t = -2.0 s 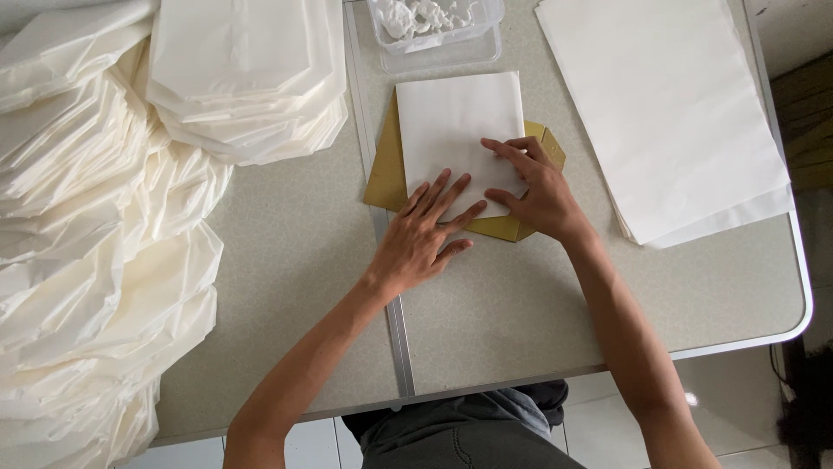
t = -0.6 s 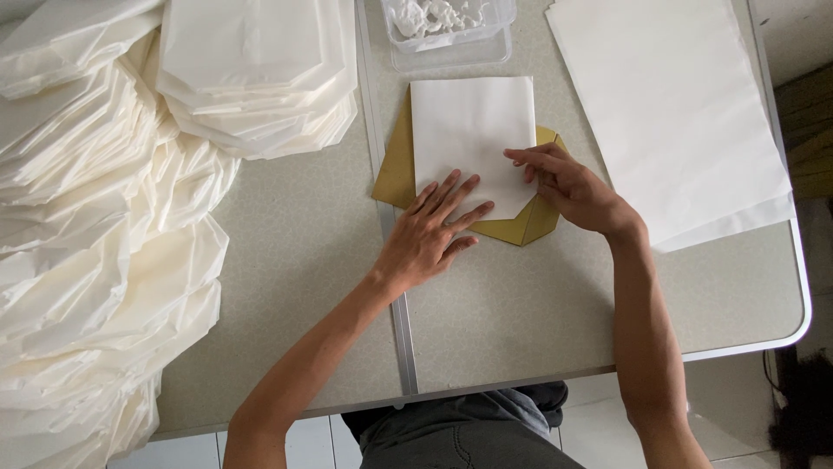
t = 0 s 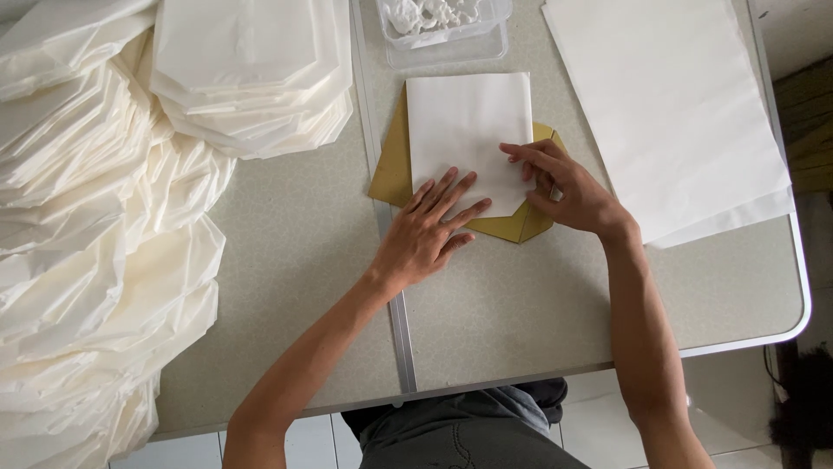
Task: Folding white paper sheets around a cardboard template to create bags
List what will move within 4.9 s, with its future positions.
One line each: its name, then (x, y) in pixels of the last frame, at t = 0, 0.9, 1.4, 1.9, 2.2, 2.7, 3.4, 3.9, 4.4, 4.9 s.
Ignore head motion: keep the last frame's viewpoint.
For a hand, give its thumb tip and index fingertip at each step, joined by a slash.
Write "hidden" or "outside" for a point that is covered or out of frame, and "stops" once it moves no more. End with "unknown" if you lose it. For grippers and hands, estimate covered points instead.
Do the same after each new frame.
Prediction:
folded white paper bag: (470, 145) (461, 143) (460, 136) (453, 149) (452, 151) (451, 151) (456, 151) (466, 153) stops
left hand: (476, 236)/(492, 202) (460, 221)/(462, 194) (452, 209)/(456, 198) (453, 216)/(453, 217) (454, 216)/(451, 217) (455, 216)/(452, 217) (447, 211)/(447, 214) (452, 212)/(451, 217) (441, 208)/(442, 214) (422, 195)/(443, 184)
right hand: (536, 196)/(504, 151) (488, 217)/(483, 169) (484, 201)/(476, 194) (477, 216)/(465, 213) (470, 218)/(458, 217) (472, 211)/(461, 208) (474, 208)/(466, 205) (475, 211)/(472, 204) (484, 203)/(480, 197) (506, 192)/(504, 175)

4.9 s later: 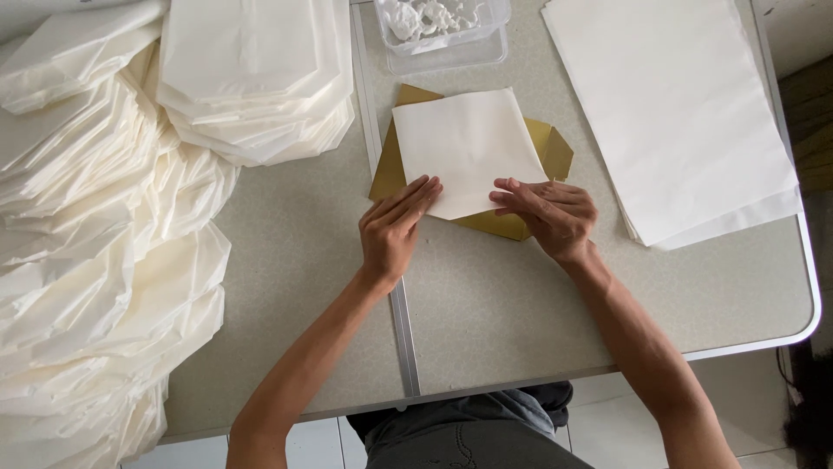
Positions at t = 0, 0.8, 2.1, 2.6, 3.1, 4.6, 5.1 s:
folded white paper bag: (467, 152) (473, 196) (494, 128) (494, 123) (522, 98) (235, 63) (236, 47)
left hand: (423, 199)/(443, 188) (444, 212)/(457, 206) (409, 179)/(414, 187) (396, 175)/(414, 192) (398, 178)/(406, 163) (425, 205)/(416, 216) (421, 209)/(406, 213)
right hand: (506, 196)/(503, 179) (498, 270)/(478, 277) (551, 163)/(609, 106) (558, 154)/(599, 102) (589, 147)/(622, 108) (260, 108)/(171, 92) (201, 130)/(153, 89)

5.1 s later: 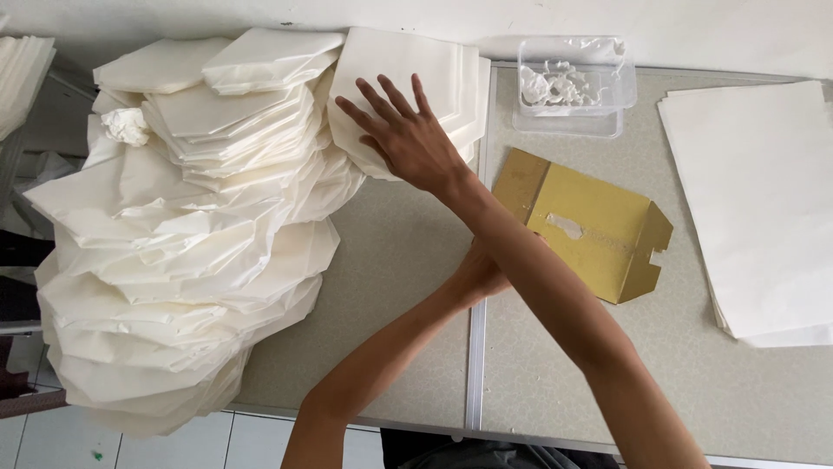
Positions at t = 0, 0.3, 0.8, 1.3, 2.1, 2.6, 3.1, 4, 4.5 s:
yellow cardboard template: (583, 227) (603, 229) (606, 228) (613, 231) (687, 189) (660, 201) (616, 240) (588, 212) (590, 216)
white paper sheet: (758, 208) (758, 208) (758, 208) (797, 204) (751, 185) (655, 270) (493, 300) (544, 312) (540, 305)
left hand: (522, 249)/(511, 249) (539, 256)/(532, 261) (562, 291)/(565, 238) (565, 286)/(569, 248) (523, 205)/(556, 200) (504, 201)/(533, 201) (528, 220)/(553, 231) (509, 226)/(511, 202) (517, 226)/(506, 205)
right hand: (358, 139)/(340, 99) (494, 178)/(486, 146) (681, 210)/(716, 173) (717, 201)/(733, 169) (668, 227)/(698, 190) (553, 257)/(555, 259) (620, 241)/(616, 194) (639, 223)/(678, 173) (642, 237)/(668, 174)

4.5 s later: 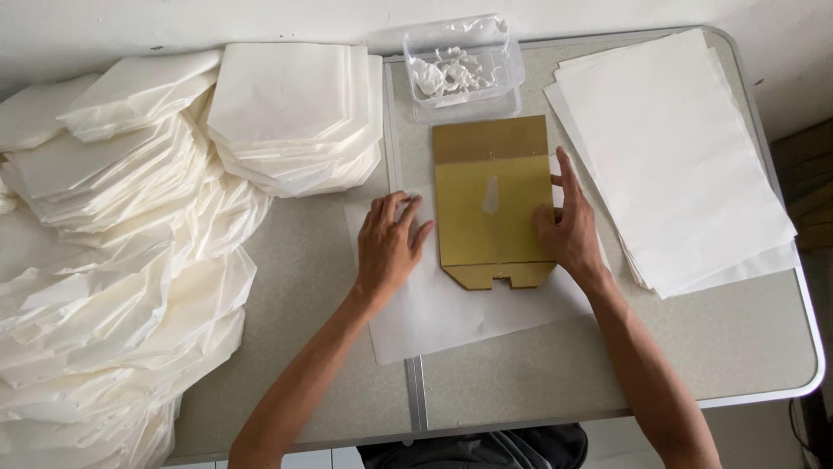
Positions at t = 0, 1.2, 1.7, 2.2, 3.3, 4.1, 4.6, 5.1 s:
yellow cardboard template: (493, 203) (486, 189) (478, 179) (472, 179) (472, 196) stops
white paper sheet: (462, 300) (463, 299) (463, 299) (463, 299) (479, 301) (473, 304) (456, 302) (483, 239)
left hand: (433, 223)/(419, 204) (444, 235)/(417, 185) (437, 228)/(413, 184) (437, 230)/(413, 185) (436, 228)/(413, 188) (425, 262)/(411, 187) stops
right hand: (549, 214)/(562, 148) (523, 204)/(536, 156) (521, 210)/(535, 159) (525, 205)/(541, 159) (572, 191)/(582, 161) (522, 221)/(542, 157) (505, 217)/(507, 179) (473, 244)/(475, 193)

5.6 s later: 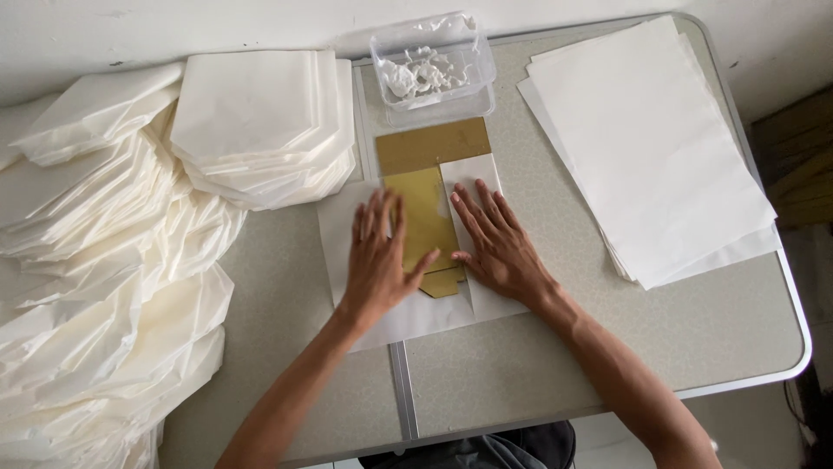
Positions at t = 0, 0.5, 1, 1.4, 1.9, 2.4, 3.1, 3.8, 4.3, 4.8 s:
white paper sheet: (466, 242) (478, 239) (482, 241) (486, 241) (471, 255) stops
left hand: (441, 252)/(403, 199) (487, 307)/(476, 245) (481, 306)/(476, 245) (484, 298)/(477, 245) (477, 291)/(470, 251) (476, 289)/(462, 260) (476, 285)/(461, 259) (475, 171)/(493, 166) (472, 168)/(489, 163) (464, 167)/(483, 163)
right hand: (446, 256)/(450, 195) (477, 246)/(475, 180) (504, 307)/(491, 191) (522, 323)/(499, 196) (459, 233)/(458, 187) (452, 241)/(460, 185) (453, 239)/(458, 185) (453, 244)/(469, 183) (481, 293)/(472, 250) (524, 291)/(519, 244)

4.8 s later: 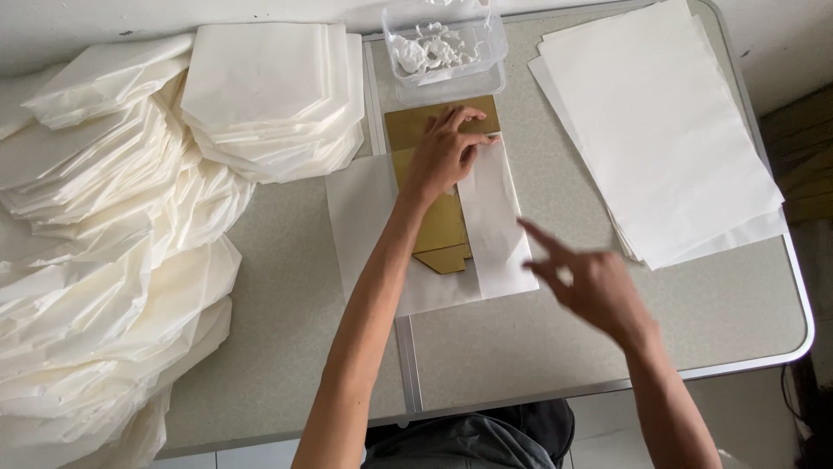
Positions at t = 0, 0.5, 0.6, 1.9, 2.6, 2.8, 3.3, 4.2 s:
left hand: (471, 146)/(490, 143) (478, 135)/(481, 141) (469, 134)/(475, 143) (473, 193)/(466, 151) (471, 196)/(463, 151) (473, 197)/(461, 151) (471, 190)/(456, 146) (473, 196)/(442, 140)
right hand: (529, 268)/(526, 221) (453, 146)/(481, 95) (447, 153)/(469, 99) (464, 231)/(479, 181) (496, 230)/(499, 176) (455, 146)/(458, 107) (409, 92)/(413, 40) (483, 150)/(456, 140)

